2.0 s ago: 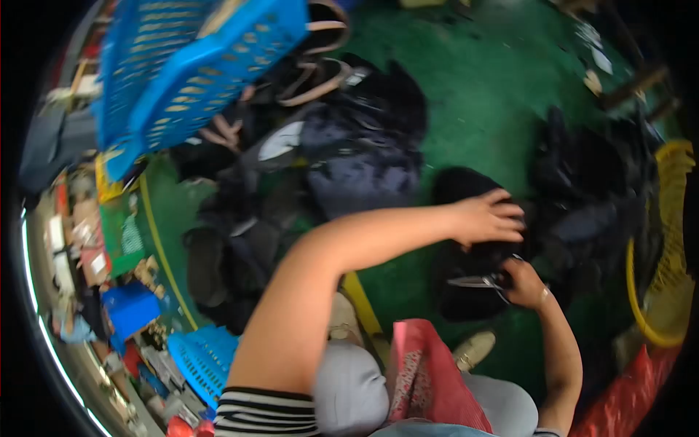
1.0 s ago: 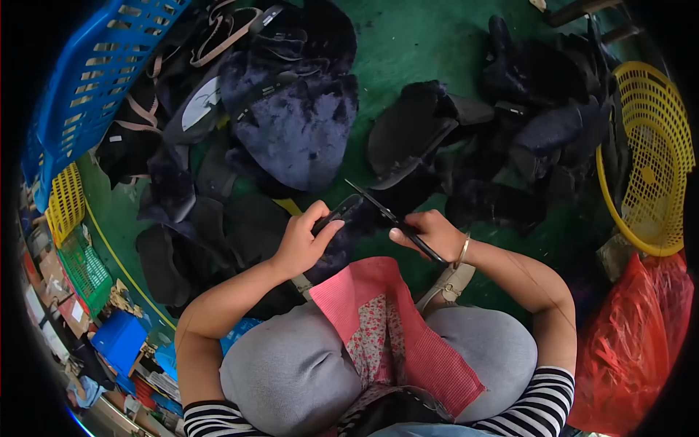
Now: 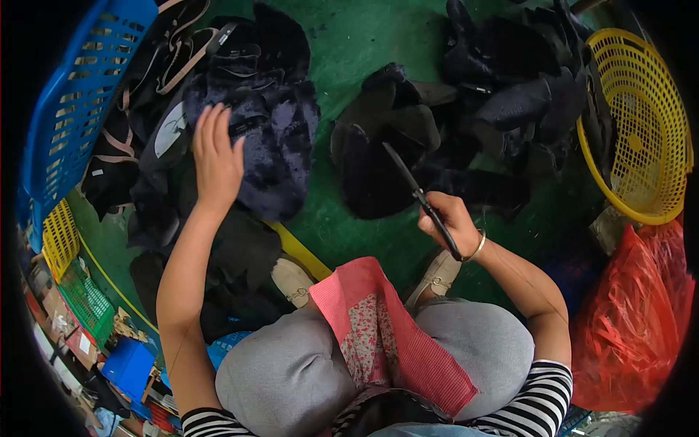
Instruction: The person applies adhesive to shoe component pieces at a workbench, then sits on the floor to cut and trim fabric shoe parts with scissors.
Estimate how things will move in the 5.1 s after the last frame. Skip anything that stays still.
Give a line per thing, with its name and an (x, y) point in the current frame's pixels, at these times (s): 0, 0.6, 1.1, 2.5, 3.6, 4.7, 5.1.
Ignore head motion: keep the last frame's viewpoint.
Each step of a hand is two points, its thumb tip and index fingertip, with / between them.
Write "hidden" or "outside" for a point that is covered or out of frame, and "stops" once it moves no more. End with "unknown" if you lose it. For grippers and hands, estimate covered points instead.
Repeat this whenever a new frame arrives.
black-handled scissors: (421, 197) (438, 208) (411, 229) (417, 231) (446, 200) (490, 118) (592, 179)
dark plush shoe lining piece: (377, 184) (386, 200) (348, 216) (263, 160) hidden hidden hidden
dark plush shoe lining piece: hidden (376, 136) (376, 136) (365, 218) (265, 144) hidden hidden
dark plush shoe lining piece: hidden hidden (409, 121) (409, 121) (386, 183) hidden hidden
left hand: (237, 133)/(227, 108) (378, 193)/(371, 188) (341, 216)/(339, 207) (345, 207)/(343, 193) (396, 150)/(387, 145) (411, 107)/(404, 77) (365, 144)/(349, 133)
right hand: (414, 224)/(431, 220) (438, 217)/(443, 230) (405, 240)/(425, 249) (410, 242)/(430, 247) (438, 205)/(445, 223) (473, 138)/(492, 131) (572, 188)/(583, 191)

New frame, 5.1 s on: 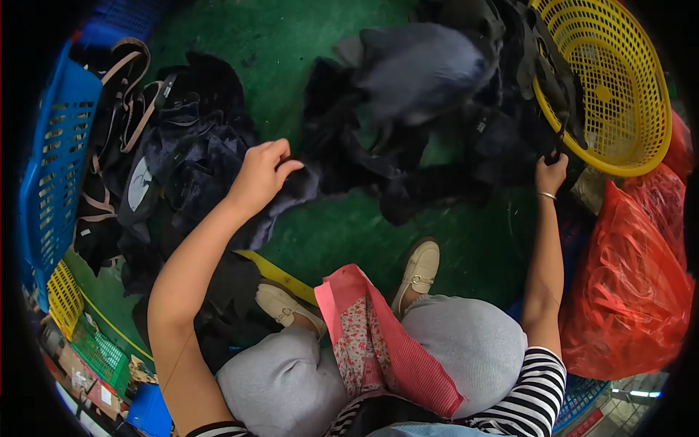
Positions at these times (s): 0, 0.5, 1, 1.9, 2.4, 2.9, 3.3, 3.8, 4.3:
black-handled scissors: (559, 142) (373, 228) (334, 236) (334, 162) (367, 104) (410, 111) (418, 64) (321, 215) (513, 82)
dark plush shoe lining piece: (282, 202) (291, 234) (264, 265) (276, 205) (291, 237) (278, 284) (315, 247) (365, 293) (324, 283)
dark plush shoe lining piece: hidden (266, 167) (268, 180) (277, 147) (283, 128) (310, 131) (341, 178) (385, 252) (356, 215)
left hand: (299, 165)/(282, 158) (287, 234)/(278, 212) (265, 252)/(257, 241) (248, 197)/(229, 172) (309, 205)/(328, 171) (269, 261)/(287, 245) (325, 302)/(321, 298) (326, 308)/(332, 298) (313, 283)/(337, 279)
right hand: (539, 156)/(552, 157) (373, 251)/(392, 239) (313, 243)/(349, 250) (323, 183)/(355, 197) (338, 145)/(340, 134) (368, 155)/(363, 153) (375, 89)/(381, 89) (341, 265)/(321, 220) (452, 89)/(482, 97)

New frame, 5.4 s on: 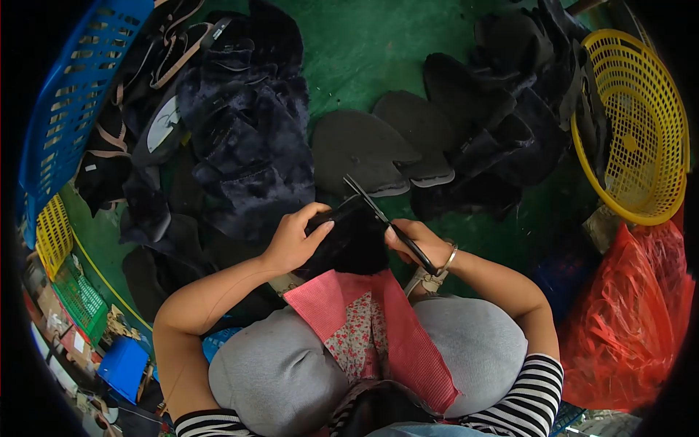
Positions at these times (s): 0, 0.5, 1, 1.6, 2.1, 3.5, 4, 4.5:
black-handled scissors: (388, 223) (417, 205) (423, 221) (417, 219) (413, 166) (383, 202) (408, 176) (385, 208)
dark plush shoe lining piece: (347, 240) (272, 177) (272, 177) hidden hidden hidden hidden hidden
dark plush shoe lining piece: (358, 153) (358, 153) (358, 153) (375, 245) (303, 186) hidden hidden hidden
dark plush shoe lining piece: (417, 131) (417, 131) (417, 131) (417, 131) (417, 131) (376, 174) (362, 190) (335, 215)
left hand: (330, 222)/(328, 211) (263, 186)/(272, 174) (354, 222)/(371, 192) (356, 244)/(360, 230) (328, 221)/(339, 194) (277, 205)/(285, 188) (338, 172)/(330, 182) (326, 200)/(326, 194)
right hand: (381, 232)/(398, 249) (405, 213)/(422, 217) (418, 232)/(434, 239) (408, 232)/(422, 232) (414, 191)/(430, 171) (384, 227)/(404, 207) (390, 193)/(399, 175) (389, 212)/(401, 232)

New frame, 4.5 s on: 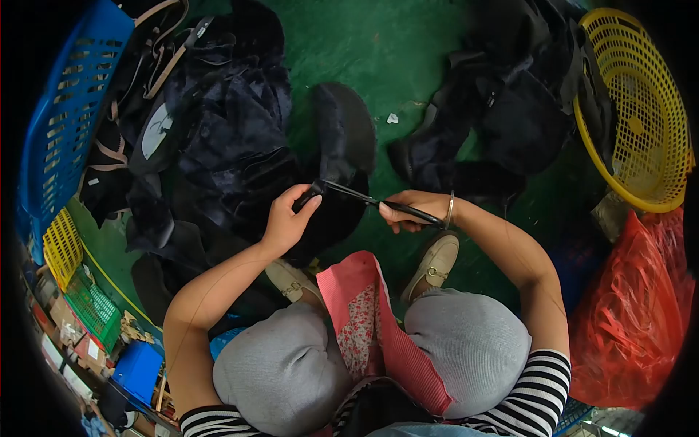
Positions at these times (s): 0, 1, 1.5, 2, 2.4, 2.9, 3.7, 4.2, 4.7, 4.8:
black-handled scissors: (377, 203) (328, 91) (411, 146) (491, 91) (526, 116) (419, 193) (435, 112) (413, 156) (421, 196) (423, 203)
dark plush shoe lining piece: (328, 213) (300, 202) hidden hidden hidden hidden hidden hidden hidden hidden
dark plush shoe lining piece: (343, 129) (340, 150) (321, 152) (260, 138) (242, 124) hidden hidden hidden hidden hidden
dark plush shoe lining piece: hidden hidden hidden hidden (453, 160) (349, 220) (307, 209) (307, 209) hidden hidden
dark plush shoe lining piece: hidden hidden hidden hidden hidden (434, 155) (409, 153) (403, 188) (368, 226) (362, 222)
left hand: (318, 198)/(318, 192) (294, 223)/(303, 200) (312, 175)/(311, 159) (253, 182)/(246, 171) (280, 193)/(270, 161) (364, 189)/(353, 189) (257, 178)/(253, 153) (407, 162)/(404, 141) (347, 209)/(347, 191) (344, 228)/(345, 202)
right hand: (379, 208)/(396, 227) (322, 128)/(345, 107) (397, 167)/(418, 161) (510, 109)/(511, 100) (488, 129)/(503, 131) (411, 219)/(420, 211) (429, 133)/(458, 118) (407, 169)/(419, 156) (586, 138)/(596, 132) (607, 134)/(613, 139)

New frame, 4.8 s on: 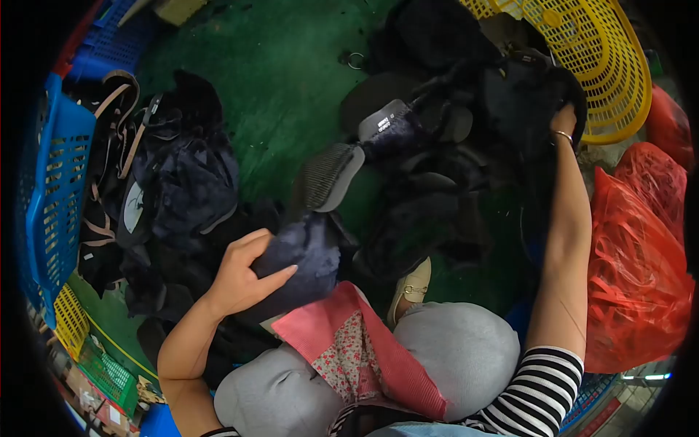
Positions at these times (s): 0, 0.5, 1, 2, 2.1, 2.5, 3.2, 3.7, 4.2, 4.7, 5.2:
black-handled scissors: (366, 231) (381, 259) (368, 240) (350, 187) (350, 176) (388, 213) (345, 238) (417, 192) (371, 180) (379, 118) (345, 189)
dark plush shoe lining piece: (295, 262) (307, 259) (313, 318) (218, 252) (218, 252) hidden hidden hidden hidden hidden hidden
dark plush shoe lining piece: hidden (294, 201) (294, 201) (294, 201) (294, 201) (307, 195) (303, 264) (248, 253) hidden hidden hidden
dark plush shoe lining piece: hidden hidden hidden hidden hidden hidden hidden (318, 204) (343, 207) (247, 249) hidden
dark plush shoe lining piece: hidden hidden hidden hidden hidden hidden hidden (292, 144) (292, 144) (292, 144) (327, 251)
left hand: (286, 270)/(283, 247) (311, 280)/(297, 262) (329, 308)/(317, 300) (279, 233)/(274, 199) (311, 209)/(314, 176) (306, 190)/(301, 195) (295, 256)/(297, 251) (222, 243)/(211, 221) (343, 201)/(334, 191) (207, 256)/(193, 227) (326, 221)/(323, 202)
right hand: (553, 102)/(562, 104) (386, 282)/(399, 262) (362, 257)/(381, 257) (345, 195)/(361, 188) (345, 201)/(363, 201) (387, 228)/(396, 239) (340, 249)/(366, 265) (402, 192)/(430, 207) (370, 185)/(380, 207) (372, 146)/(392, 137) (343, 222)/(357, 217)

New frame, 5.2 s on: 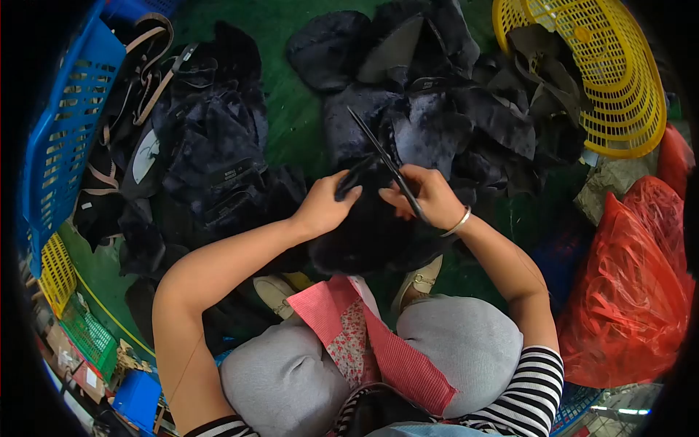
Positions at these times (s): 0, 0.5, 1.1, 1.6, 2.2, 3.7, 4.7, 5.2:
black-handled scissors: (390, 165) (387, 204) (376, 237) (386, 237) (359, 125) (386, 232) (461, 214) (404, 257)
dark plush shoe lining piece: (363, 224) (340, 241) (304, 246) (273, 240) (273, 240) hidden hidden hidden
dark plush shoe lining piece: (355, 122) (355, 122) (355, 122) (355, 122) (306, 151) (344, 275) (261, 210) (261, 210)
dark plush shoe lining piece: hidden hidden hidden hidden hidden (389, 157) (377, 237) (368, 272)
left hand: (363, 195)/(360, 176) (339, 218)/(339, 210) (313, 249)/(312, 237) (247, 220)/(237, 196) (358, 179)/(359, 155) (359, 263)/(351, 249) (345, 195)/(341, 187) (377, 226)/(389, 252)
right hand: (384, 196)/(397, 195) (383, 207)/(397, 232) (375, 243)/(384, 258) (388, 258)/(405, 240) (388, 122)/(384, 112) (382, 248)/(397, 264) (413, 253)/(432, 239) (403, 280)/(382, 266)

